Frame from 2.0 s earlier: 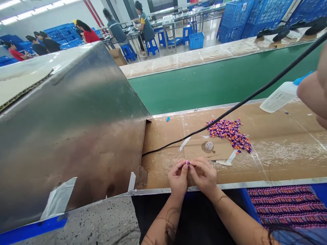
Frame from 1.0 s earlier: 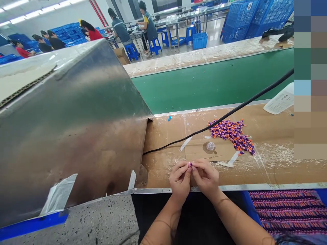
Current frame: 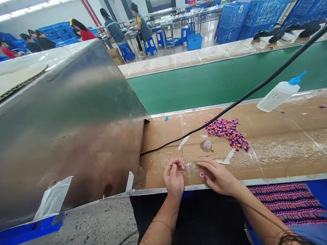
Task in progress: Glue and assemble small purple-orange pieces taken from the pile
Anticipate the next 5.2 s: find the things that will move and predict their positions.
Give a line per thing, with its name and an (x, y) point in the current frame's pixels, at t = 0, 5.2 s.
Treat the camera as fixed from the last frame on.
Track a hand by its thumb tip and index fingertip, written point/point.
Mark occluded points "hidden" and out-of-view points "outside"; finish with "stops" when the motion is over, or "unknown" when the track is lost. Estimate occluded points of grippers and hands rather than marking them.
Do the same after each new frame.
left hand: (175, 163)/(178, 161) (155, 198)/(159, 193)
right hand: (204, 173)/(194, 165) (181, 108)/(180, 103)

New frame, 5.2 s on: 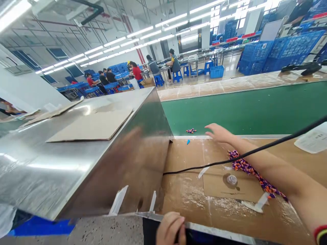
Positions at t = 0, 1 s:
left hand: (174, 225)/(177, 220) (191, 216)/(195, 209)
right hand: (205, 132)/(204, 128) (236, 137)/(232, 132)

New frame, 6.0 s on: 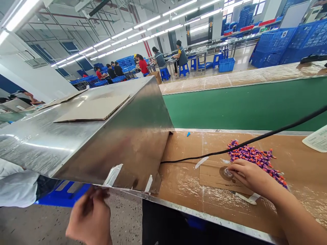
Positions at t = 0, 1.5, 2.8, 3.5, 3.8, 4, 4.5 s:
small purple-orange piece: (228, 169) (203, 177) (198, 178) (200, 178) (200, 179) (202, 180) (213, 195)
left hand: (108, 189)/(103, 197) (201, 178)/(201, 177) (197, 179)/(198, 179) (198, 184)/(201, 181) (199, 184)/(202, 181) (192, 181)/(196, 177) (172, 199)/(178, 197)
right hand: (230, 168)/(227, 174) (203, 179)/(200, 178) (202, 180)/(197, 180) (203, 182)/(199, 181) (203, 182)/(199, 181) (207, 182)/(202, 181) (222, 198)/(208, 191)

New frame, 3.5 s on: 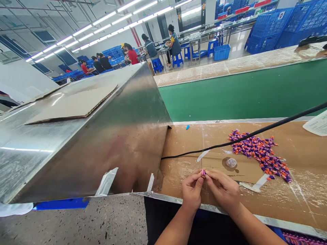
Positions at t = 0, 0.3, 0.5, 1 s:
small purple-orange piece: (204, 172) (204, 173) (206, 174) (218, 187)
left hand: (203, 178)/(205, 174) (203, 178)/(205, 174) (196, 176)/(199, 171) (176, 196)/(182, 194)
right hand: (208, 175)/(203, 175) (208, 176)/(203, 175) (211, 175)/(206, 175) (226, 189)/(212, 184)

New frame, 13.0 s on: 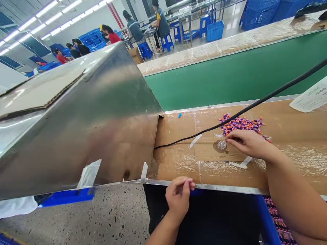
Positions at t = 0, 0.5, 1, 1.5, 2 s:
small purple-orange piece: (225, 141) (221, 143) (221, 143) (221, 143) (200, 158)
small pink plastic part: (191, 183) (200, 158) (196, 158) (195, 159) (192, 157)
left hand: (189, 180)/(189, 180) (201, 155)/(199, 153) (195, 157)/(197, 157) (193, 159)/(195, 158) (191, 158)/(193, 157)
right hand: (227, 139)/(225, 142) (223, 144)/(223, 147) (222, 144)/(222, 147) (223, 142)/(222, 145) (201, 157)/(199, 159)

